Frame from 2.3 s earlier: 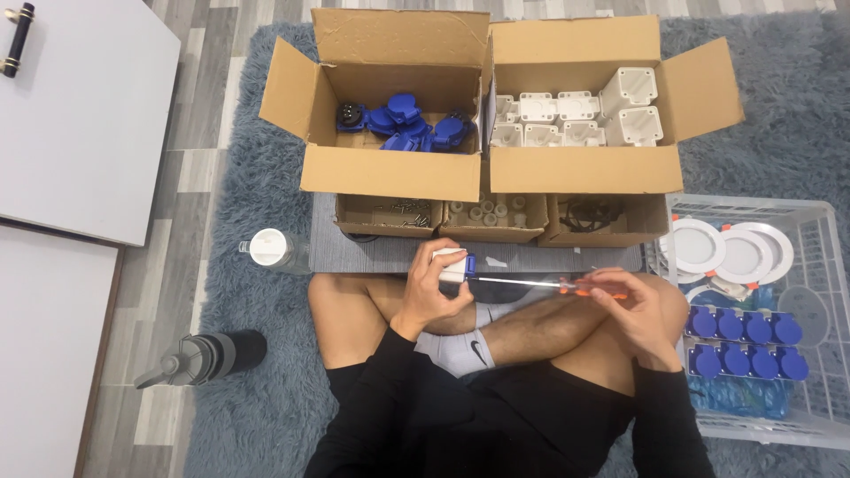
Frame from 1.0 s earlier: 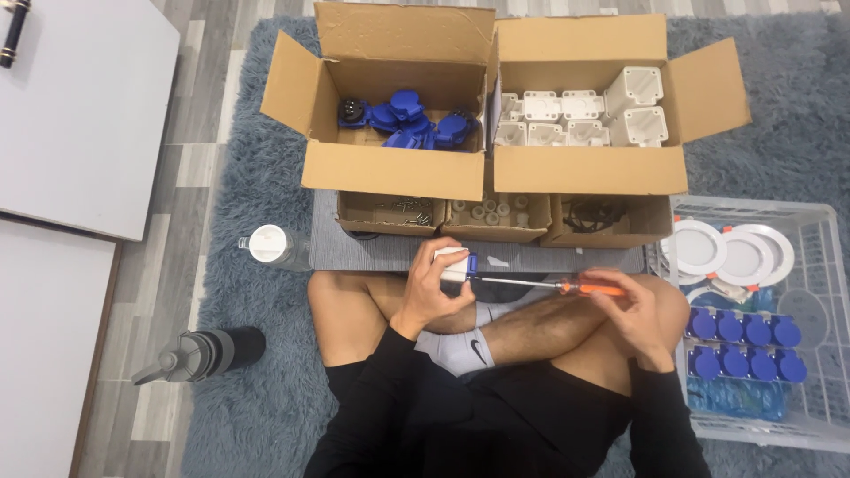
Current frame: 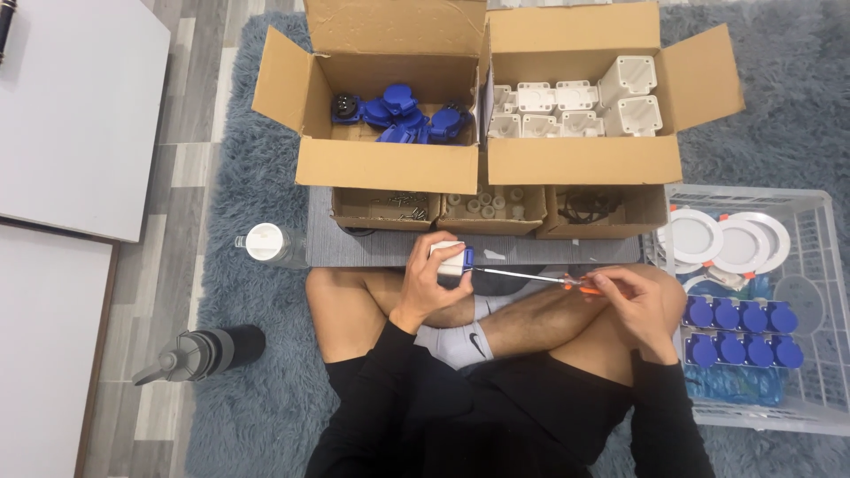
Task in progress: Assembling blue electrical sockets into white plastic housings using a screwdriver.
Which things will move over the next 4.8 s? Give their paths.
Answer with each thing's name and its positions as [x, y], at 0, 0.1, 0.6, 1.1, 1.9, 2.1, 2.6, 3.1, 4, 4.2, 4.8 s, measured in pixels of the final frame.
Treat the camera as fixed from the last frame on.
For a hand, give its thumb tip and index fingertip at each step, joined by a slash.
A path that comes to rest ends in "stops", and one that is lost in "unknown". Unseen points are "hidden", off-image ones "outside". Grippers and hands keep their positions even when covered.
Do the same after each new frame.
left hand: [469, 273]/[464, 246] [470, 272]/[465, 246] [471, 268]/[478, 261] [429, 232]/[423, 227] [464, 278]/[473, 254] [463, 277]/[474, 263] [475, 279]/[472, 264] [472, 275]/[471, 260] stops
right hand: [599, 279]/[591, 276] [602, 281]/[594, 278] [608, 283]/[598, 278] [615, 295]/[606, 281] [629, 287]/[617, 275] [624, 286]/[613, 274] [611, 284]/[600, 274] [604, 283]/[590, 274] [593, 284]/[583, 278] [587, 292]/[585, 277] [584, 289]/[587, 265]

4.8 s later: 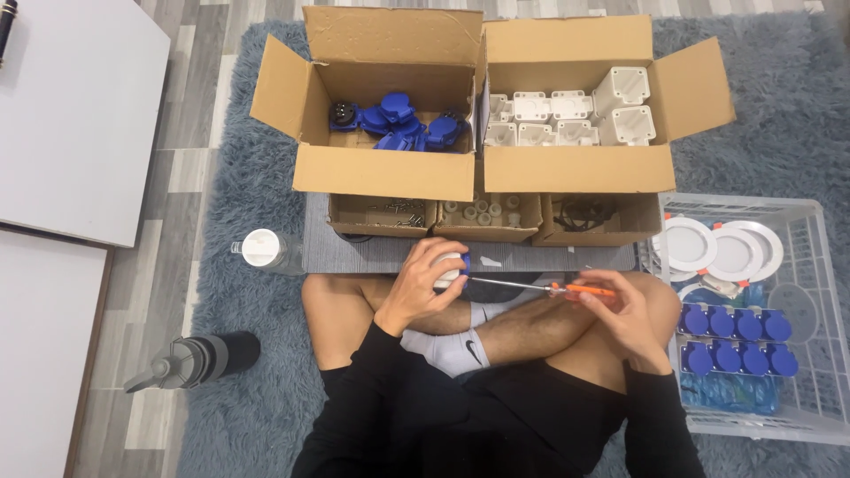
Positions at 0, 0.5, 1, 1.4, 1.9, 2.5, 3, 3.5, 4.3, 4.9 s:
right hand: [578, 295]/[581, 271] [580, 293]/[573, 286] [591, 287]/[569, 288] [578, 301]/[582, 288] [579, 297]/[579, 280] [587, 296]/[581, 283] [595, 288]/[573, 288] [576, 302]/[575, 284] [587, 300]/[576, 292] [598, 303]/[591, 292]

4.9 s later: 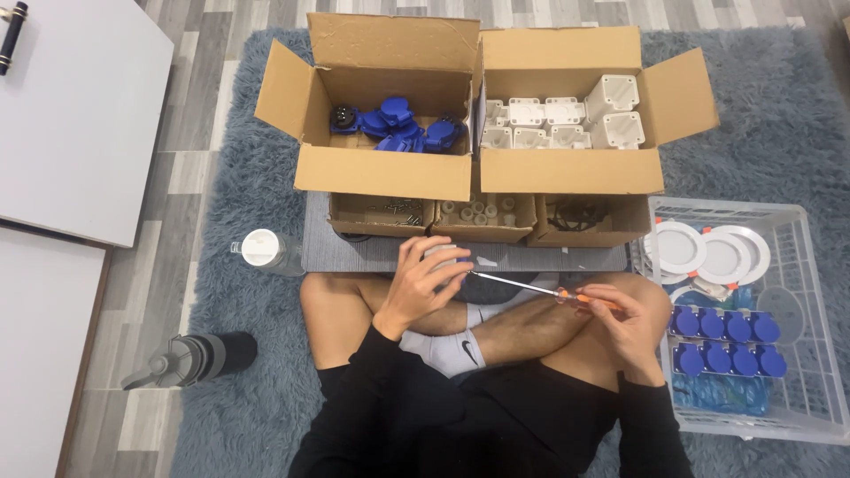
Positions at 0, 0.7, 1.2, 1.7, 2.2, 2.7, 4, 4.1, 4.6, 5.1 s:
left hand: [465, 271]/[473, 267] [423, 243]/[420, 237] [460, 279]/[459, 243] [463, 280]/[465, 261] [466, 279]/[463, 274] [465, 281]/[465, 272] [468, 280]/[471, 271] [470, 281]/[473, 272] [462, 285]/[469, 273] [458, 282]/[467, 269]
right hand: [593, 302]/[586, 291] [599, 305]/[592, 289] [607, 293]/[600, 278] [613, 288]/[603, 276] [609, 292]/[599, 281] [605, 290]/[596, 280] [608, 286]/[591, 284] [600, 289]/[585, 289] [589, 310]/[589, 292] [581, 293]/[581, 275]

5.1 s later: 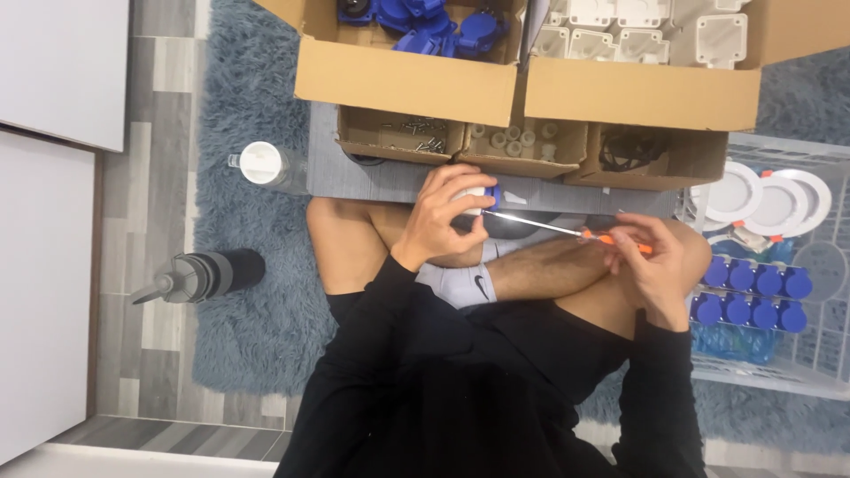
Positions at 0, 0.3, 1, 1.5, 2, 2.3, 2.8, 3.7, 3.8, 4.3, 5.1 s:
orange-handled screwdriver: [571, 232] [572, 229] [574, 233] [579, 231] [580, 231] [578, 235] [581, 233] [591, 235] [592, 234] [602, 233] [593, 220]
left hand: [479, 218]/[491, 204] [477, 217]/[489, 204] [479, 219]/[489, 207] [482, 221]/[492, 208] [481, 219]/[490, 209] [482, 219]/[490, 210] [484, 218]/[488, 211] [492, 213]/[499, 206] [489, 207]/[495, 202] [419, 140]/[415, 133] [485, 215]/[496, 178]
right hand: [616, 238]/[619, 217] [607, 255]/[618, 232] [625, 240]/[614, 227] [616, 255]/[621, 234] [619, 252]/[625, 230] [623, 239]/[614, 227] [622, 250]/[621, 237] [638, 253]/[634, 242] [640, 255]/[637, 242] [649, 255]/[645, 241] [655, 239]/[646, 224]

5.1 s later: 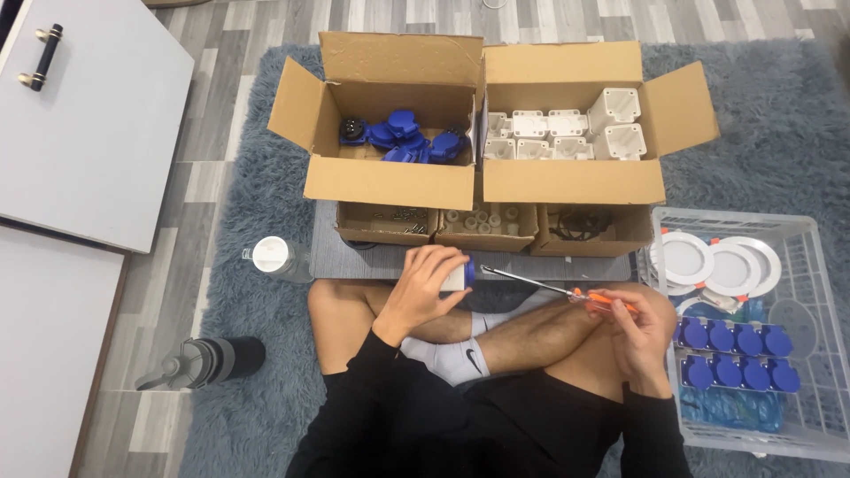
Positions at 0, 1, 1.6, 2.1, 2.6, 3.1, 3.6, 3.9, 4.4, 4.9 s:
orange-handled screwdriver: [563, 291] [551, 298] [552, 297] [551, 297] [550, 296] [549, 296] [548, 300] [548, 295] [548, 301] [545, 303]
left hand: [466, 289]/[471, 256] [471, 291]/[469, 281] stops
right hand: [618, 302]/[608, 290] [602, 303]/[592, 293] [607, 300]/[598, 291] [605, 299]/[596, 291] [599, 285]/[581, 285] [580, 310]/[583, 299] [587, 297]/[582, 287] [582, 306]/[584, 291] [585, 304]/[580, 292] [593, 289]/[573, 285]

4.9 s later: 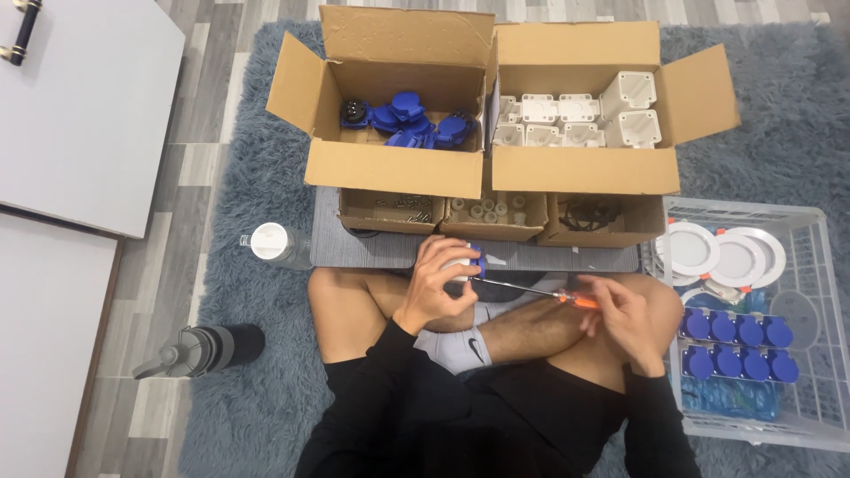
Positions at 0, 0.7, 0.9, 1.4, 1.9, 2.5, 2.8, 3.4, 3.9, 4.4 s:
orange-handled screwdriver: [551, 295] [553, 291] [558, 292] [568, 297] [554, 313] [508, 313] [485, 322] [490, 330] [490, 329] [499, 354]
white plastic housing: [458, 264] [458, 265] [458, 264] [459, 258] [459, 264] [467, 269] [474, 263] [488, 271] [496, 265] [478, 265]
blue electrical socket: [478, 260] [478, 261] [479, 261] [483, 259] [483, 266] [487, 271] [489, 262] [495, 269] [485, 269] [486, 330]
left hand: [473, 284]/[481, 273] [472, 281]/[480, 271] [475, 279]/[481, 270] [486, 276]/[493, 271] [430, 243]/[436, 240] [482, 294]/[492, 269] [474, 291]/[499, 265] [486, 293]/[514, 263] [483, 291]/[497, 266] [497, 355]/[499, 328]
right hand: [601, 282]/[580, 277] [592, 287]/[579, 286] [597, 294]/[588, 290] [610, 299]/[598, 293] [585, 315]/[578, 311] [511, 324]/[505, 310] [495, 357]/[486, 341] [498, 373]/[494, 368] [487, 378]/[487, 365] [515, 322]/[507, 302]

